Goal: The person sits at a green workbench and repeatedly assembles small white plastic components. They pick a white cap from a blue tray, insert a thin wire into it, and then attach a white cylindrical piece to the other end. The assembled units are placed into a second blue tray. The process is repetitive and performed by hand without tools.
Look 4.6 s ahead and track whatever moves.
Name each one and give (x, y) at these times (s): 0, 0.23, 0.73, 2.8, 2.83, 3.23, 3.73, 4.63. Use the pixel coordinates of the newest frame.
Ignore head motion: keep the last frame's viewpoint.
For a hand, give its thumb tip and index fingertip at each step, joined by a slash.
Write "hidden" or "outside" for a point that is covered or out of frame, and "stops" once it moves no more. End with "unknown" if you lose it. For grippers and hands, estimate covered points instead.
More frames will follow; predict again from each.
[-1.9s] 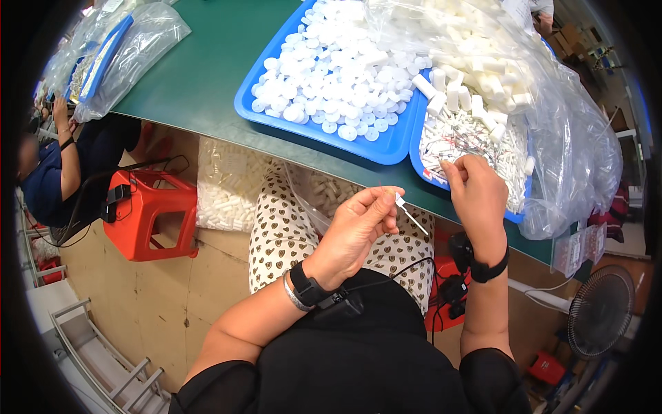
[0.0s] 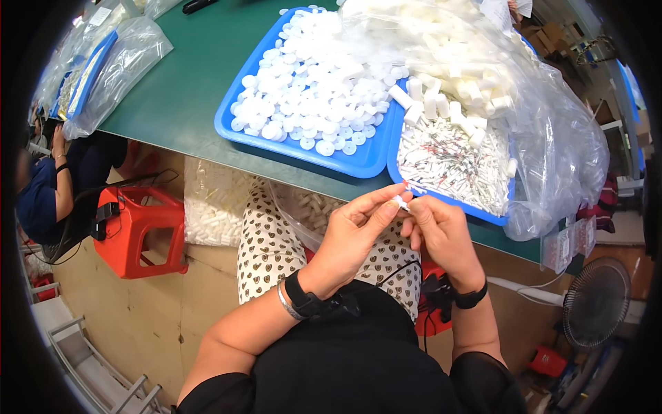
small translucent white cap: (398, 200) (391, 201) (378, 190) (388, 207) (388, 208) (390, 214) (387, 229) hidden
thin white sleeved wire: (407, 207) (410, 219) (399, 211) (404, 232) (403, 232) (414, 239) (424, 249) (432, 222)
white plastic cylinder: (477, 138) (477, 131) (485, 134) (402, 216) (400, 216) (399, 232) (406, 239) (426, 209)
left hand: (390, 201)/(398, 185) (382, 197)/(394, 191) (367, 184)/(385, 182) (379, 200)/(393, 201) (379, 202)/(393, 202) (384, 211)/(397, 211) (383, 230)/(394, 223) (405, 185)/(420, 198)
right hand: (422, 197)/(412, 203) (476, 136)/(480, 129) (486, 145)/(489, 131) (405, 220)/(404, 201) (403, 222)/(402, 203) (410, 225)/(403, 223) (418, 223)/(406, 232) (522, 139)/(539, 134)

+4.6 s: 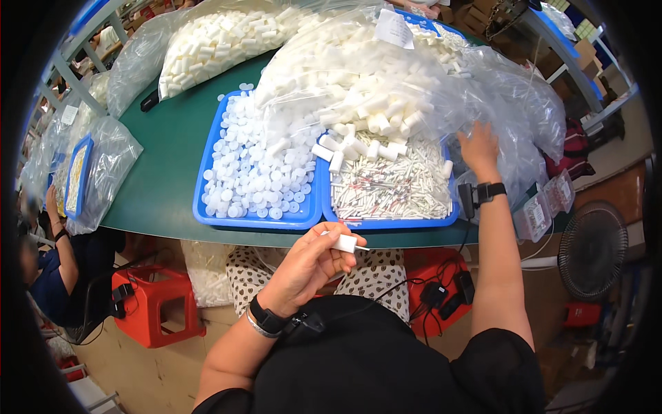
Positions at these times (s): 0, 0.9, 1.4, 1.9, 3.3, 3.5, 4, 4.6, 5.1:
thin white sleeved wire: (362, 248) (355, 235) hidden hidden hidden hidden hidden hidden hidden
white plastic cylinder: (345, 243) (339, 235) (331, 238) (329, 246) (330, 250) (328, 244) (323, 248) (328, 248) (329, 257)
clear plastic tube: hidden (406, 193) (353, 241) (349, 242) hidden hidden hidden (340, 259) (336, 265)
left hand: (332, 228)/(348, 233) (327, 222)/(344, 225) (320, 228)/(329, 226) (331, 243)/(336, 237) (316, 235)/(343, 225) (306, 231)/(335, 223) (303, 236)/(331, 225) (307, 235)/(336, 226) (314, 242)/(343, 235)
right hand: (460, 135)/(477, 122) (401, 208)/(402, 187) (357, 251)/(352, 231) (355, 251)/(351, 234) (330, 255)/(331, 243) (326, 253)/(329, 238) (323, 254)/(325, 242) (335, 240)/(324, 261) (333, 250)/(328, 270)

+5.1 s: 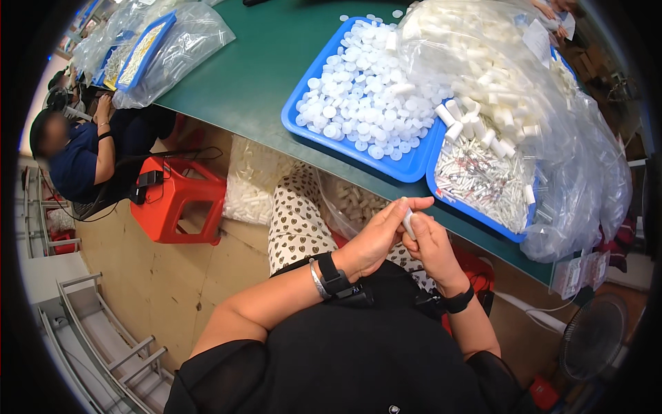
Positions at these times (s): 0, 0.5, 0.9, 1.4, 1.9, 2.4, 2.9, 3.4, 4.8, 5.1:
white plastic cylinder: (408, 220) (391, 224) hidden hidden hidden hidden hidden hidden hidden hidden
small translucent white cap: hidden hidden hidden hidden hidden hidden (422, 187) (420, 187) (432, 201) (426, 195)
left hand: (402, 199)/(427, 204) (387, 210)/(405, 218) (371, 204)/(381, 212) (393, 147)/(398, 140) (386, 145)/(392, 139) (406, 134)/(401, 131) (411, 169)/(431, 186) (408, 170)/(430, 186) (422, 194)/(435, 205) (415, 184)/(425, 196)
right hand: (418, 216)/(400, 232) (389, 230)/(388, 226) (410, 227)/(415, 217) (468, 179)/(469, 180) (487, 179)/(488, 173) (467, 191)/(466, 190) (446, 212)/(450, 211) (448, 209)/(449, 211) (437, 204)/(440, 210) (437, 198)/(436, 202)

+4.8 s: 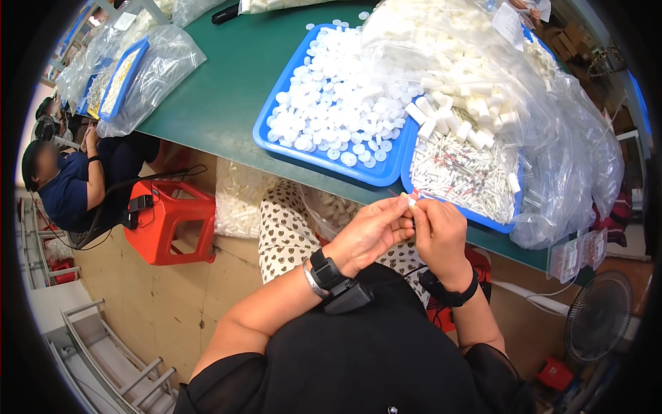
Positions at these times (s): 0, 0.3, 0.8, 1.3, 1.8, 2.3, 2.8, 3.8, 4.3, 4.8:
small translucent white cap: (411, 202) (403, 197) (393, 186) (388, 172) (413, 190) (405, 192) (402, 190) (406, 203) hidden hidden
thin white sleeved wire: (414, 207) (410, 208) (410, 203) (406, 184) (417, 195) (421, 208) (418, 208) (414, 224) (424, 228) (433, 232)
white plastic cylinder: hidden hidden hidden hidden hidden (472, 138) (468, 143) (423, 211) (419, 219) (416, 217)
left hand: (400, 196)/(414, 206) (391, 187)/(403, 198) (383, 179)/(395, 179) (379, 168)/(391, 164) (405, 190)/(414, 186) (397, 186)/(409, 183) (395, 182)/(407, 183) (406, 194)/(414, 197) (408, 204)/(415, 198) (418, 214)/(417, 211)
right hand: (416, 205)/(419, 210) (416, 199)/(416, 202) (430, 170)/(431, 170) (428, 203)/(431, 198) (423, 201)/(416, 201) (474, 146)/(476, 136) (472, 153)/(470, 142) (424, 220)/(421, 202) (424, 226)/(426, 216) (509, 167)/(516, 167)

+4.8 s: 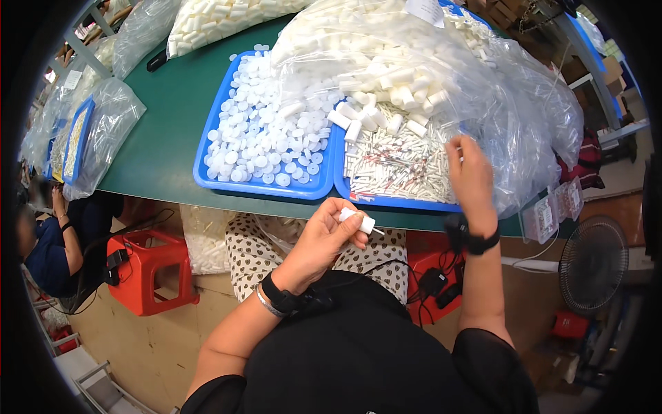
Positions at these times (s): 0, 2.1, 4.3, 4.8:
white plastic cylinder: (358, 220) (347, 230) (333, 233) (336, 233)
left hand: (358, 217)/(359, 214) (361, 234)/(366, 199) (320, 215)/(348, 214) (321, 214)/(351, 215)
right hand: (448, 146)/(456, 144) (353, 234)/(349, 224) (339, 228)/(331, 240) (344, 222)/(333, 245)

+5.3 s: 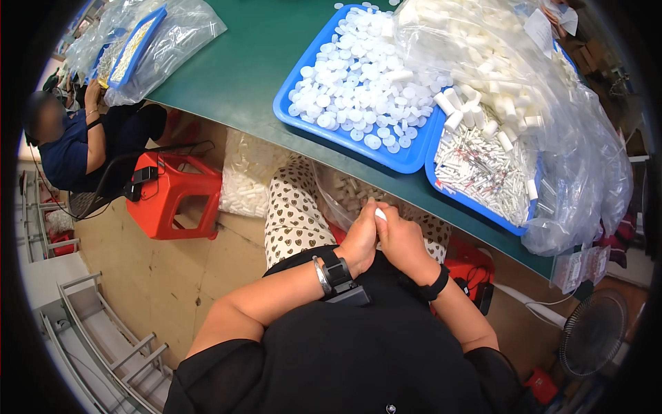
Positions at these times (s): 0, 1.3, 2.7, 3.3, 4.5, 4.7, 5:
small translucent white cap: hidden hidden (417, 187) (429, 196) (412, 160) (415, 164) (433, 180)
thin white sleeved wire: hidden hidden (444, 192) (432, 201) (429, 173) (430, 175) (438, 186)
left hand: (373, 199)/(389, 208) (407, 121)/(410, 109) (408, 176)/(422, 175) (421, 193)/(435, 196) (405, 154)/(416, 153) (409, 159)/(418, 156) (428, 179)/(435, 171)
right hand: (374, 218)/(381, 214) (472, 149)/(473, 142) (452, 204)/(458, 200) (436, 205)/(438, 202) (453, 189)/(453, 184) (453, 191)/(456, 186) (439, 198)/(437, 188)

